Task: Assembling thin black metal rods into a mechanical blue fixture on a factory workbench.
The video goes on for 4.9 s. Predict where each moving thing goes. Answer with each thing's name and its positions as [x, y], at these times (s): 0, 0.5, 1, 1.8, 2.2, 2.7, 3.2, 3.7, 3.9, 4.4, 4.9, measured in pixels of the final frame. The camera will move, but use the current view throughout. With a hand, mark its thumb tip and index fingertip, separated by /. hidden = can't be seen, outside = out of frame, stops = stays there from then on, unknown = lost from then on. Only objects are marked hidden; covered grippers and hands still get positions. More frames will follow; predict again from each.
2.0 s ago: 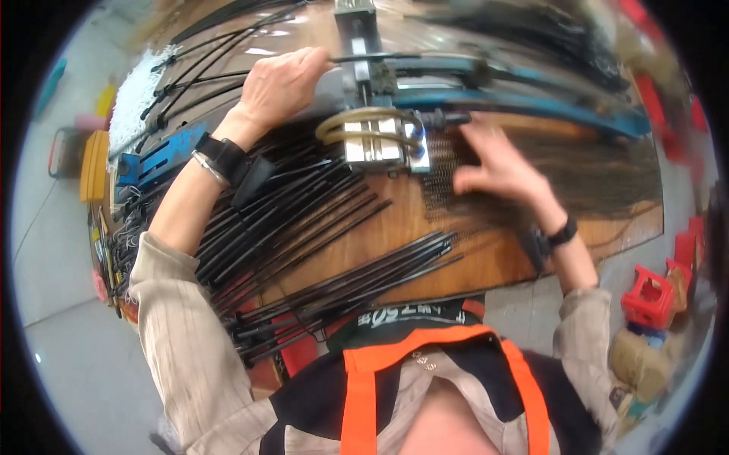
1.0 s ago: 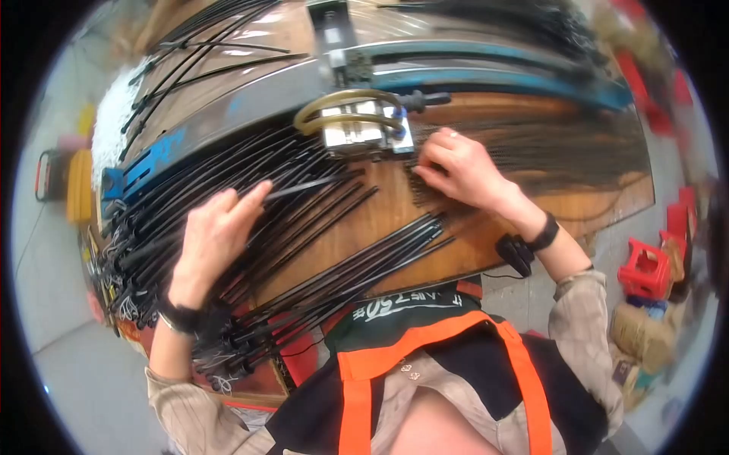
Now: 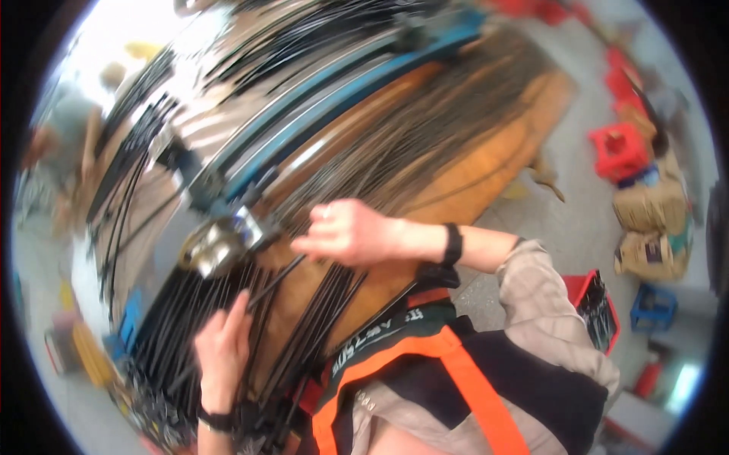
black rod with end cap: [233, 318] [238, 188] [290, 142] [192, 181] [175, 224] [76, 275] [111, 335] [119, 328] [140, 285] [155, 248] [156, 242]
long thin coil spring: [382, 165] [455, 114] [441, 85] [371, 113] [321, 144] [190, 153] [104, 174] [168, 178] [238, 143] [267, 126] hidden
left hand: [245, 316]/[246, 289] [238, 190]/[252, 165] [297, 155]/[311, 133] [203, 189]/[218, 155] [181, 231]/[190, 197] [84, 280]/[75, 267] [113, 335]/[105, 328] [122, 319]/[115, 311] [154, 273]/[150, 266] [183, 213]/[180, 218] [178, 211]/[178, 215]
right hand: [312, 255]/[300, 240] [380, 126]/[374, 94] [455, 65]/[460, 60] [371, 121]/[372, 111] [322, 153]/[322, 135] [309, 123]/[306, 117] [167, 192]/[166, 187] [252, 111]/[250, 116] [350, 53]/[347, 52] [372, 52]/[372, 49] [328, 125]/[308, 117]

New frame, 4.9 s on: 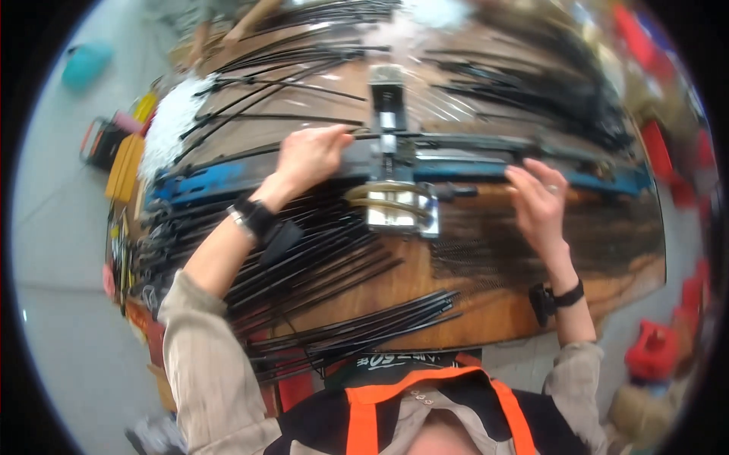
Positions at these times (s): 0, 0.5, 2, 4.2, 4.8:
black rod with end cap: hidden hidden [276, 266] [463, 181] [419, 170]
long thin coil spring: hidden hidden hidden [580, 230] [549, 209]
left hand: [349, 138]/[342, 139] [349, 142]/[342, 142] [333, 254]/[325, 250] [463, 188]/[488, 177] [423, 171]/[454, 160]
right hand: [520, 185]/[514, 168] [471, 209]/[469, 192] [449, 240]/[455, 236] [564, 206]/[574, 195] [547, 215]/[548, 203]

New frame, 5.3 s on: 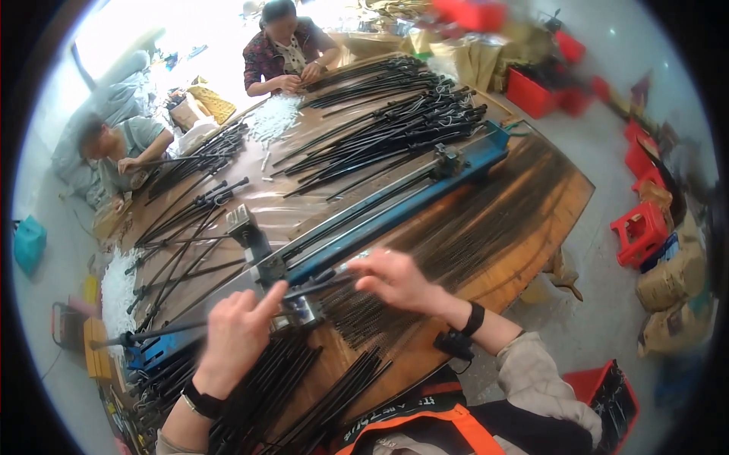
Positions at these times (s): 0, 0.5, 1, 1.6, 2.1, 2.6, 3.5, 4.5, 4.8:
black rod with end cap: [233, 315] [137, 303] [140, 351] [198, 304] [207, 296] [212, 286] [180, 283] hidden hidden
black rod with end cap: hidden hidden hidden hidden hidden hidden hidden [289, 414] [296, 399]
long thin coil spring: [382, 267] [275, 243] [183, 219] [318, 225] [332, 216] hidden hidden hidden hidden
left hand: [262, 309]/[274, 287] [149, 309]/[145, 299] [143, 351]/[137, 342] [218, 301]/[219, 294] [244, 271]/[239, 277] [239, 269]/[237, 271] [203, 276]/[197, 265] [338, 387]/[328, 368] [326, 384]/[327, 361]
right hand: [365, 275]/[359, 263] [365, 228]/[358, 222] [241, 264]/[243, 259] [407, 169]/[407, 167] [415, 169]/[416, 165] [371, 259]/[361, 248] [401, 355]/[403, 345] [376, 336]/[369, 332] [389, 314]/[380, 310]

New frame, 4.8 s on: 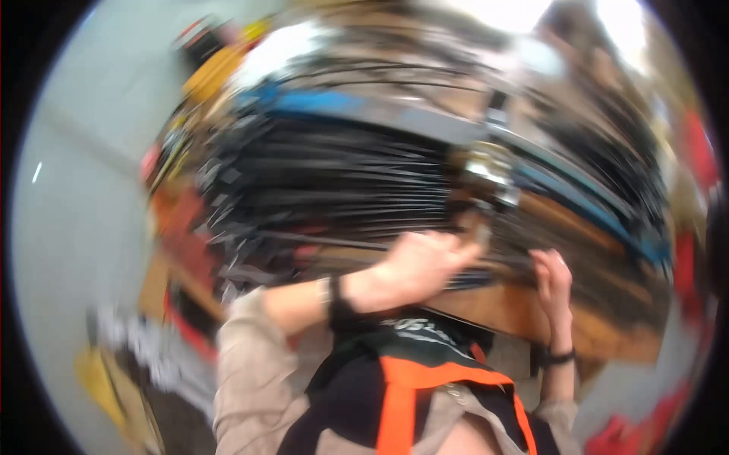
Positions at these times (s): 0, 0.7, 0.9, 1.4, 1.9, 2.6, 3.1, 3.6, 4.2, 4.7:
black rod with end cap: [399, 248] [508, 171] [483, 161] [387, 73] [346, 72] [381, 94] [405, 107] [413, 111] [420, 110] [397, 71]
long thin coil spring: hidden [578, 254] [581, 244] [551, 114] [495, 37] [544, 155] [546, 163] hidden hidden hidden
left hand: [445, 260]/[469, 245] [501, 179]/[535, 183] [500, 181]/[536, 180] [423, 76]/[424, 64] [354, 79]/[355, 67] [414, 108]/[417, 105] [463, 124]/[451, 125] [451, 125]/[442, 124] [447, 126]/[440, 124] [410, 90]/[415, 81]
right hand: [534, 263]/[529, 254] [565, 241]/[580, 229] [568, 233]/[579, 222] [548, 189]/[545, 187] [476, 110]/[479, 105] [607, 192]/[607, 190] [605, 199]/[606, 200] [569, 202]/[571, 187] [518, 212]/[522, 201] [497, 234]/[507, 214]

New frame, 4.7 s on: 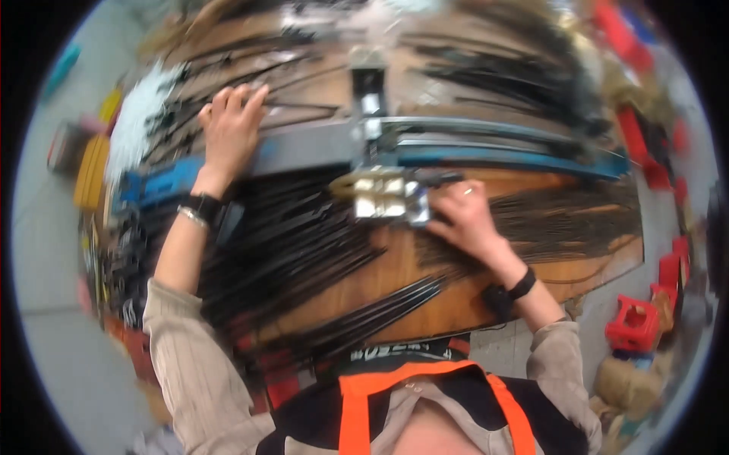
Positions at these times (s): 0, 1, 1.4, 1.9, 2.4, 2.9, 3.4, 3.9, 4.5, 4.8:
black rod with end cap: hidden [235, 250] [285, 265] [314, 275] [445, 149] [433, 136] [378, 154] [176, 124] [183, 172] [256, 143]
long thin coil spring: hidden hidden hidden [516, 253] [558, 208] [547, 207] [509, 193] [355, 31] [376, 76] [462, 132]
left hand: [258, 118]/[259, 106] [278, 238]/[271, 230] [354, 264]/[363, 247] [386, 277]/[392, 263] [461, 173]/[485, 166] [438, 158]/[459, 153] [373, 153]/[399, 138] [182, 132]/[183, 103] [192, 175]/[192, 154] [306, 144]/[304, 140]
right hand: [425, 229]/[429, 204] [439, 226]/[445, 223] [429, 246]/[430, 241] [427, 269]/[435, 249] [545, 196]/[559, 180] [527, 208]/[537, 187] [503, 189]/[510, 171] [379, 114]/[377, 108] [440, 110]/[438, 113] [548, 134]/[548, 133]

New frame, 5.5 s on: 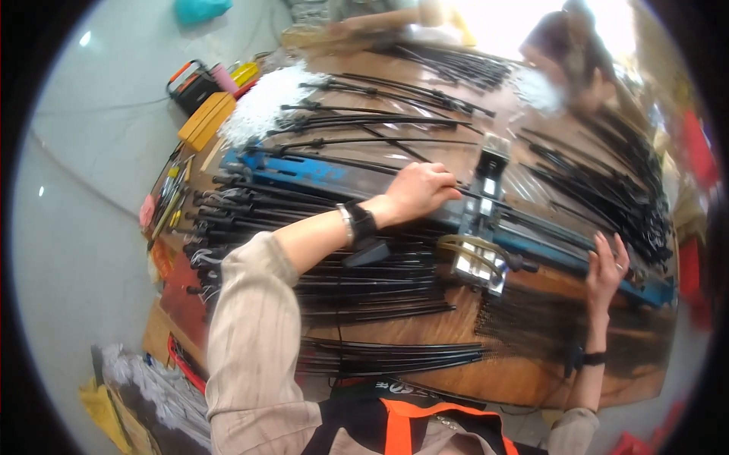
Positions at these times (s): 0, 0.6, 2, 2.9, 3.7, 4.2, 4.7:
black rod with end cap: hidden hidden [327, 253] [379, 288] [362, 285] [355, 284] [505, 224]
long thin coil spring: hidden hidden hidden [571, 346] [562, 328] [552, 331] [588, 285]
left hand: [459, 191]/[449, 189] [453, 186]/[442, 185] [410, 277]/[405, 266] [439, 311]/[445, 298] [464, 318]/[452, 315] [471, 321]/[462, 315] [506, 248]/[534, 241]
right hand: [599, 255]/[601, 243] [526, 276]/[528, 261] [498, 300]/[507, 299] [474, 317]/[480, 306] [495, 323]/[490, 308] [493, 324]/[485, 308] [568, 298]/[592, 278]

